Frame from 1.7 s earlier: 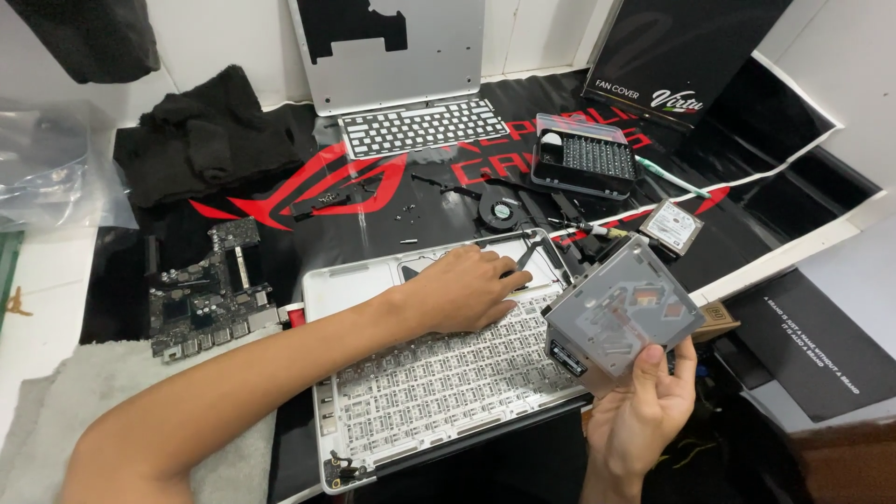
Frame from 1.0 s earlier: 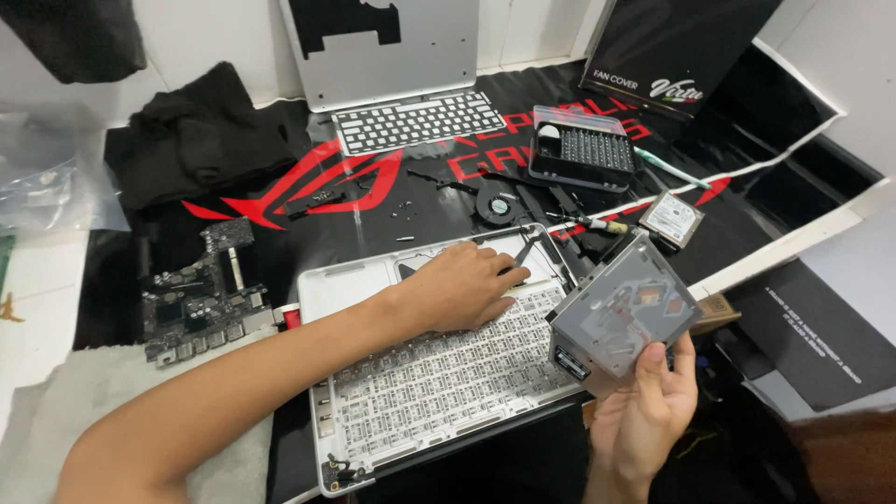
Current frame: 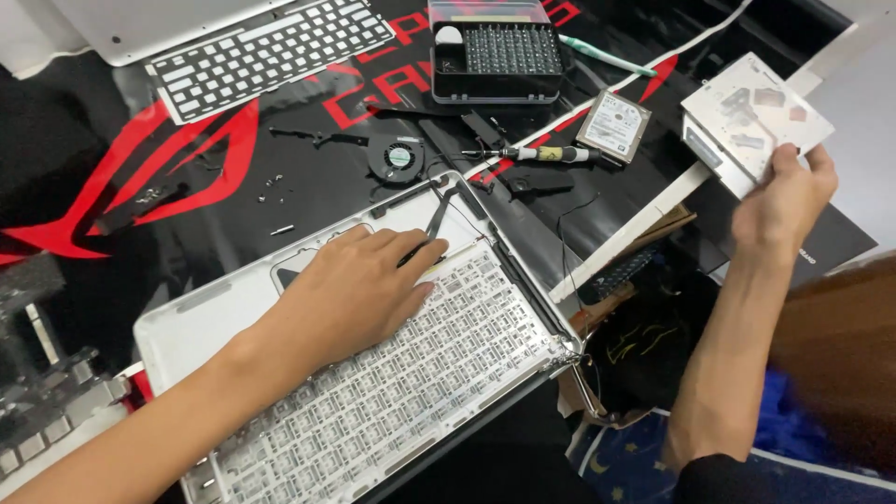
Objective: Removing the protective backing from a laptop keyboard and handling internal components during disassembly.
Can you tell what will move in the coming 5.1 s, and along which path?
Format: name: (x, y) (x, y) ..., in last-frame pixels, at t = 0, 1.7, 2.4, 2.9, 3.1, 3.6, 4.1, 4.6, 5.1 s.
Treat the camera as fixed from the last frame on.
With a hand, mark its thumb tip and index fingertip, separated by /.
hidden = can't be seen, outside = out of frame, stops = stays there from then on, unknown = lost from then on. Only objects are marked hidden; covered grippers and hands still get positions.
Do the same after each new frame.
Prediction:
silver optical disc drive: (756, 123) (701, 122) stops
black ribbon cable: hidden (413, 251) (383, 279) (382, 272) (382, 272) (406, 269) hidden hidden hidden
left hand: (430, 290)/(436, 247) (391, 283)/(414, 237) (303, 292)/(370, 264) (323, 287)/(329, 286) (328, 299)/(315, 296) (321, 312)/(345, 317) (338, 305)/(342, 293) (294, 330)/(299, 341) (276, 327)/(297, 336)

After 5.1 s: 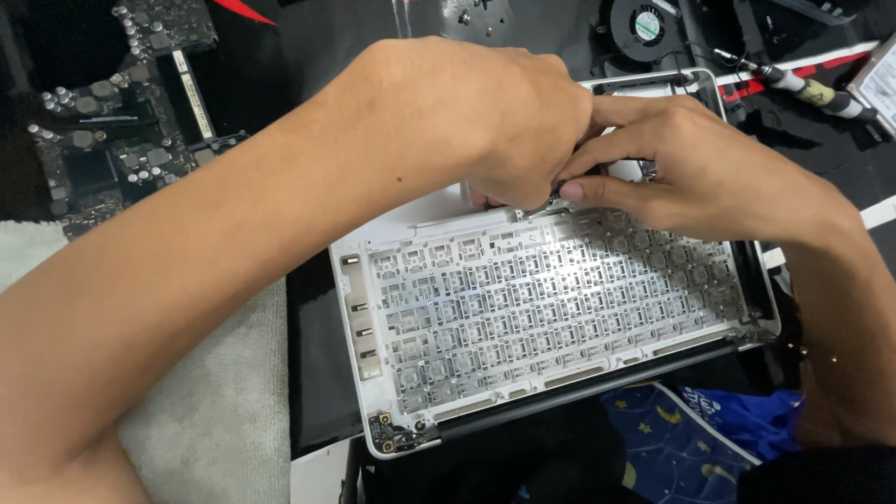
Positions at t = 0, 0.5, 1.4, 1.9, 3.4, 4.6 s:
black ribbon cable: hidden hidden (636, 154) (670, 157) (665, 154) (705, 165)
left hand: (514, 172)/(518, 193) (515, 178)/(507, 199) (580, 223)/(518, 187) (571, 175)/(537, 187) (609, 150)/(588, 140) (665, 147)/(599, 164)
right hand: (570, 202)/(543, 187) (572, 202)/(550, 190) (584, 192)/(567, 183) (642, 174)/(630, 170) (823, 95)/(824, 86) (875, 74)/(852, 72)

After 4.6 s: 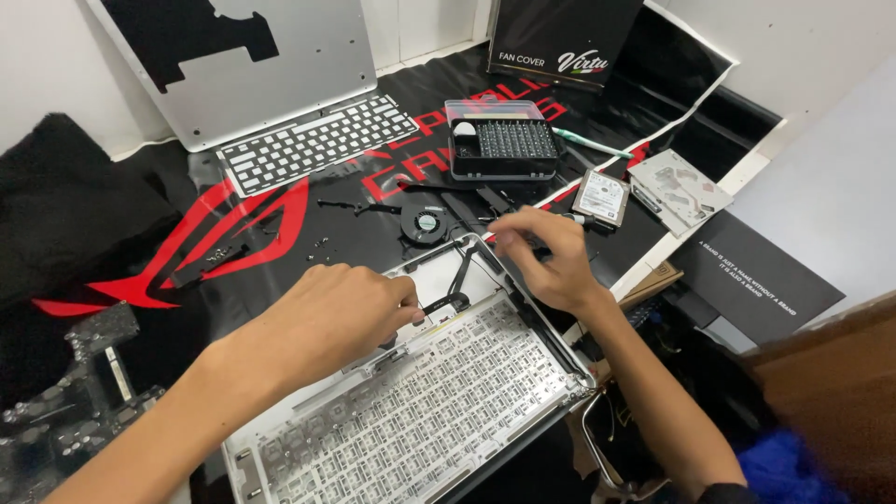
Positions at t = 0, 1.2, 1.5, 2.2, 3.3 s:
black ribbon cable: (440, 304) (433, 290) (430, 288) hidden (413, 319)
left hand: (408, 303)/(379, 325) (407, 346)/(381, 345) (396, 348)/(384, 344) (370, 366)/(377, 353) (379, 374)/(365, 361)
right hand: (500, 229)/(487, 233) (419, 299)/(415, 300) (418, 295)/(413, 295) (397, 350)/(391, 335) (385, 343)/(388, 333)

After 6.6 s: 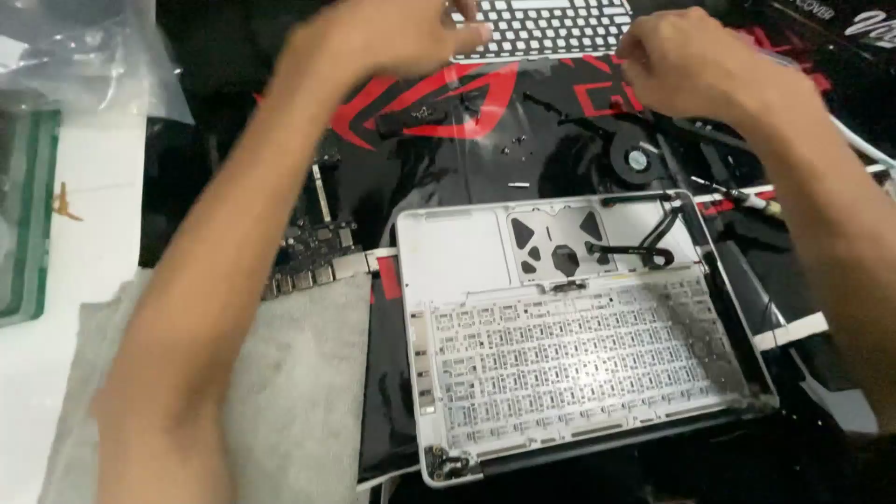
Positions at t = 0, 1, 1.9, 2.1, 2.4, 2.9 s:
black keyboard backing sheet with white key pattern: (539, 28) outside outside outside outside outside
left hand: (483, 34)/(471, 19) outside unknown
right hand: (634, 60)/(631, 66) outside outside outside outside outside

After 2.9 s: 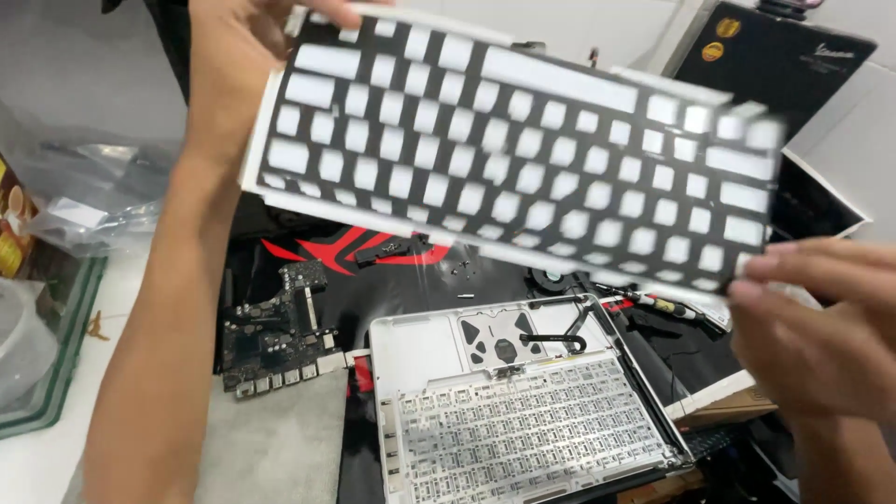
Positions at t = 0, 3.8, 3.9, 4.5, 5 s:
black keyboard backing sheet with white key pattern: (515, 151) (633, 295) (631, 299) (609, 327) (599, 353)
left hand: (369, 62)/(334, 42) (575, 344)/(569, 320) (545, 323)/(557, 305) (548, 311)/(559, 288) (567, 339)/(508, 321)

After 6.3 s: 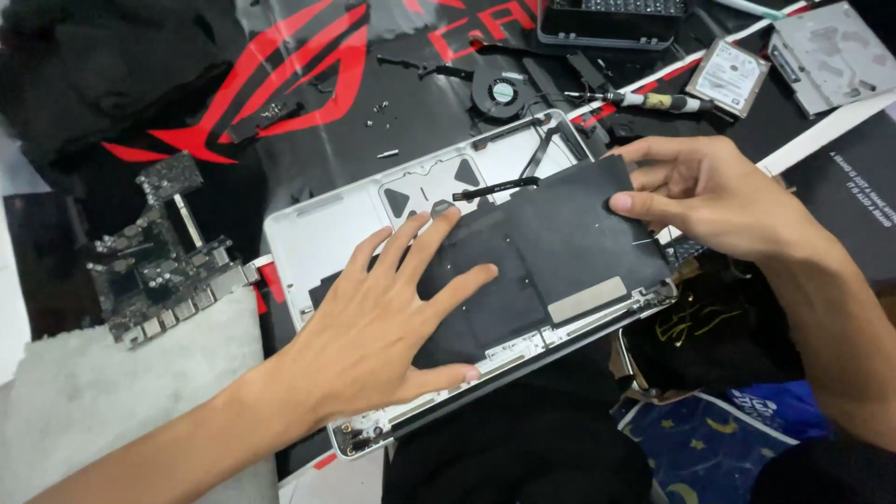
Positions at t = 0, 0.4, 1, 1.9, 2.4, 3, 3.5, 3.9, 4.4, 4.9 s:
black keyboard backing sheet with white key pattern: (497, 273) (495, 284) (484, 295) (479, 304) (476, 305) (482, 282) (473, 270) (516, 205) (594, 192) (454, 278)
left hand: (477, 371)/(488, 269) (472, 354)/(464, 255) (443, 315)/(445, 246) (450, 331)/(463, 257) (449, 314)/(454, 243) (481, 431)/(480, 300) (406, 289)/(415, 320) (355, 236)/(369, 241) (357, 232)/(336, 216) (429, 329)/(395, 342)
right hand: (614, 203)/(602, 158) (609, 220)/(594, 180) (598, 219)/(588, 180) (574, 366)/(550, 334) (546, 360)/(546, 348) (550, 303)/(547, 295) (560, 292)/(545, 253) (622, 227)/(623, 147) (734, 143)/(800, 107) (462, 491)/(414, 444)

